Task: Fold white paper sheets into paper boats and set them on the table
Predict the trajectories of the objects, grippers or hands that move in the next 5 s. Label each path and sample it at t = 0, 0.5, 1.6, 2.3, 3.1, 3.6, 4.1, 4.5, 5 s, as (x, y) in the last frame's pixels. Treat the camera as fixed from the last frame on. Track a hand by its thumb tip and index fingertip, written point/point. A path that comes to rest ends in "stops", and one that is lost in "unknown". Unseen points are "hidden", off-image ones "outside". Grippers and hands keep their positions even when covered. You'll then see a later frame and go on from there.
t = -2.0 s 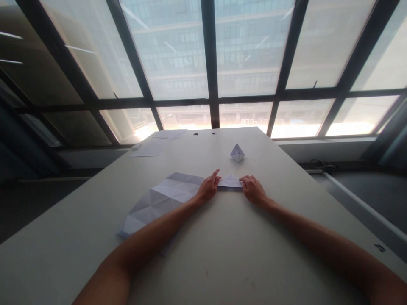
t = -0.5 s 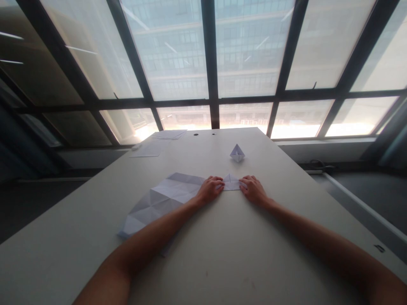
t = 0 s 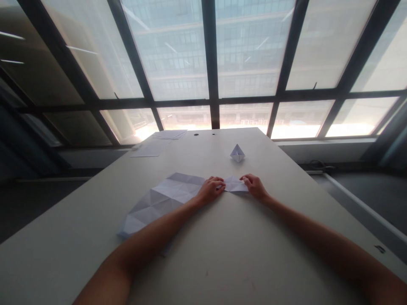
left hand: (225, 187)/(227, 187) (226, 189)/(227, 182) (224, 184)/(227, 173) (220, 189)/(230, 184) (229, 199)/(238, 193) (230, 202)/(238, 189) (231, 199)/(238, 187) (230, 196)/(235, 191) (229, 191)/(231, 191)
right hand: (243, 178)/(240, 181) (243, 177)/(238, 174) (238, 183)/(234, 180) (239, 191)/(233, 183) (239, 188)/(231, 182) (240, 187)/(234, 179) (237, 190)/(230, 184) (238, 191)/(230, 184) (240, 187)/(231, 183)

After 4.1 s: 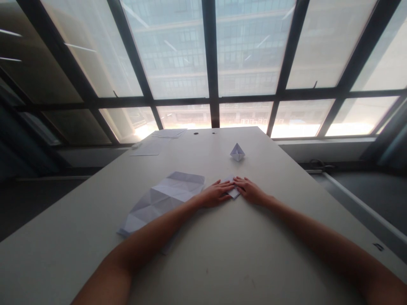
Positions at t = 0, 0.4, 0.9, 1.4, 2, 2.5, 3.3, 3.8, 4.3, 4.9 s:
white paper folded into a boat: (233, 190) (233, 190) (233, 187) (232, 188) (232, 190) (232, 190) (232, 189) (233, 189) (233, 187) (231, 181)
left hand: (231, 198)/(238, 186) (231, 195)/(235, 190) (229, 190)/(231, 190) (226, 184)/(228, 185) (224, 185)/(229, 182) (231, 196)/(233, 181) (231, 197)/(231, 180) (231, 198)/(231, 180) (230, 193)/(231, 182) (225, 182)/(231, 179)
right hand: (237, 189)/(230, 183) (238, 190)/(230, 183) (240, 186)/(231, 182) (239, 184)/(236, 186) (241, 184)/(234, 181) (235, 194)/(230, 181) (234, 200)/(230, 180) (234, 200)/(230, 179) (236, 190)/(232, 183) (239, 183)/(232, 180)

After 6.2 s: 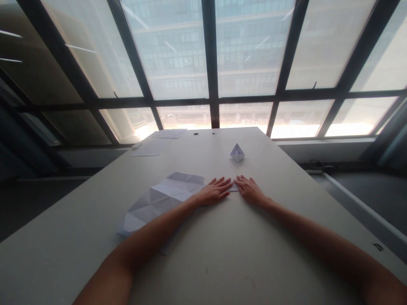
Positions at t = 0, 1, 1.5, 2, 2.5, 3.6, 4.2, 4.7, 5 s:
right hand: (238, 186)/(233, 180) (239, 186)/(237, 187) (237, 187)/(233, 184) (231, 197)/(232, 179) (231, 197)/(232, 179) (231, 192)/(230, 179) (239, 182)/(239, 181) (245, 181)/(241, 182) (240, 183)/(237, 184)

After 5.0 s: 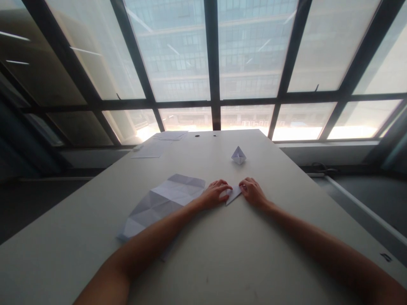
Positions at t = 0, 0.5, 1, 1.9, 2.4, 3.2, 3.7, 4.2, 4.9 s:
left hand: (229, 196)/(233, 190) (230, 199)/(235, 187) (232, 197)/(234, 187) (232, 193)/(231, 190) (226, 190)/(232, 186) (229, 188)/(231, 189) (232, 192)/(230, 179) (234, 194)/(233, 195) (231, 189)/(231, 192)
right hand: (242, 187)/(238, 187) (235, 194)/(231, 188) (233, 196)/(230, 190) (237, 194)/(232, 189) (241, 189)/(236, 181) (233, 199)/(229, 194) (237, 188)/(236, 182) (231, 199)/(229, 183) (231, 199)/(233, 203)

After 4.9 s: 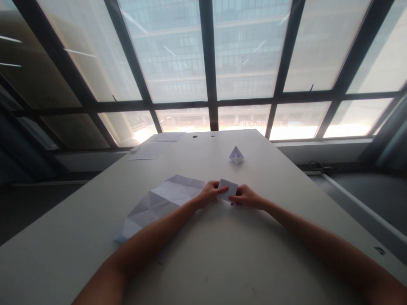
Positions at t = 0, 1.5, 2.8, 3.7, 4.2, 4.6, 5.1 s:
white paper folded into a boat: (227, 190) (229, 197) (226, 188) (224, 201) (224, 201) (224, 197) (226, 190)
left hand: (230, 188)/(229, 191) (231, 191)/(226, 197) (225, 181)/(223, 186) (230, 188)/(225, 197) stops
right hand: (229, 199)/(232, 203) (230, 198)/(235, 201) (231, 192)/(235, 201) (231, 198)/(240, 202) (231, 199)/(240, 203) (231, 195)/(238, 202) (232, 191)/(239, 200)

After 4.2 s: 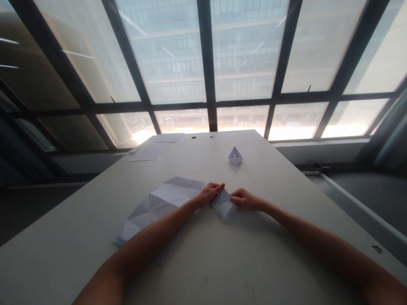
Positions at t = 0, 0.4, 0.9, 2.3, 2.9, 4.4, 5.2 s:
white paper folded into a boat: (223, 202) (223, 198) (225, 191) (227, 182) (229, 186) (228, 199) (228, 204)
right hand: (230, 200)/(239, 204) (230, 196)/(237, 203) (231, 193)/(238, 201) (234, 185)/(238, 194) (230, 197)/(233, 202) (230, 191)/(236, 198) (230, 194)/(236, 199)

